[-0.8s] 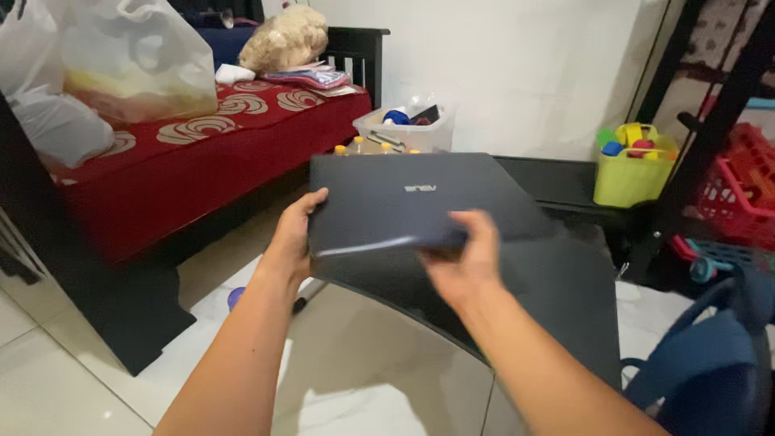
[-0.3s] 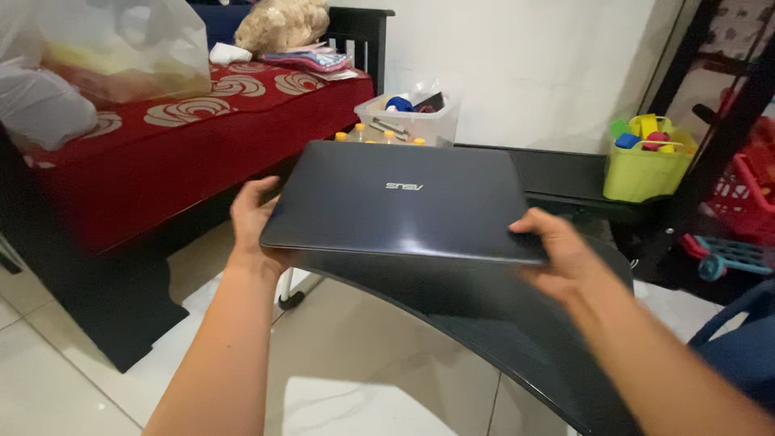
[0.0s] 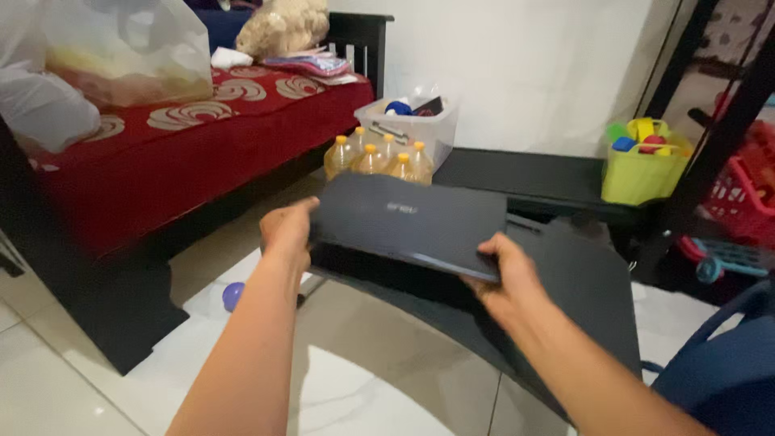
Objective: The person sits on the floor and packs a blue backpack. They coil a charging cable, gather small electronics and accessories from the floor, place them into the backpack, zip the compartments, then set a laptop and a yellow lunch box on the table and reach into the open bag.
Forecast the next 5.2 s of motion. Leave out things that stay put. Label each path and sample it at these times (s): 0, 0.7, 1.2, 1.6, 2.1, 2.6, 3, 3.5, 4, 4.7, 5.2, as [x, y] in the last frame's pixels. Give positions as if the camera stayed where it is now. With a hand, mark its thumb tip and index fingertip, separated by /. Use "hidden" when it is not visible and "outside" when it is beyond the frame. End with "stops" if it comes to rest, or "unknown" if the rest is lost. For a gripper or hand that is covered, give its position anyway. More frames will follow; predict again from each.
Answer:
dark ASUS laptop: [406, 222] [398, 240] stops
yellow lunch box: hidden hidden hidden outside outside outside outside outside [405, 333] [375, 346] [366, 334]
blue backpack: [724, 363] [724, 363] [724, 363] outside outside outside stops
left hand: [311, 195]/[299, 202] [329, 227]/[305, 217] [421, 202]/[396, 177] outside outside/[707, 429] outside/[755, 379] outside [637, 129]/[586, 123] [327, 284]/[314, 290] [374, 347]/[337, 324] [355, 332]/[314, 312]
right hand: [484, 246]/[480, 243] [452, 252]/[470, 294] [497, 247]/[522, 266] outside outside/[686, 417] outside outside outside [458, 399]/[456, 340] [397, 377]/[410, 363] [379, 359]/[386, 378]

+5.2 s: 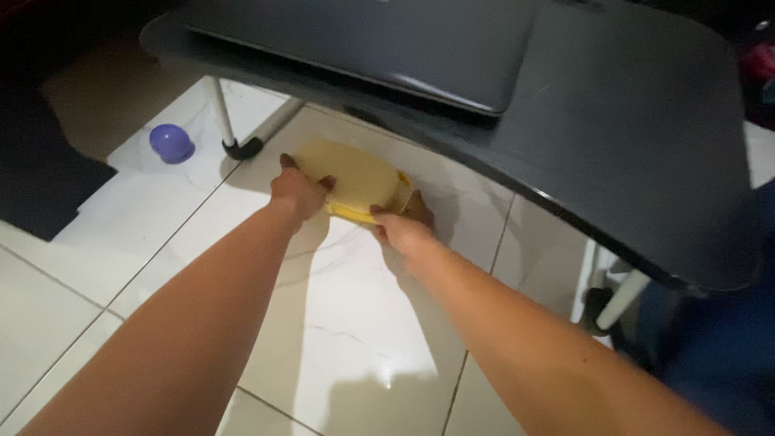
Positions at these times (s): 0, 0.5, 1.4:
blue backpack: [714, 333] [714, 333] outside
left hand: [335, 180]/[283, 159] [411, 192]/[392, 206] outside
right hand: [365, 208]/[376, 228] [422, 192]/[404, 184] outside

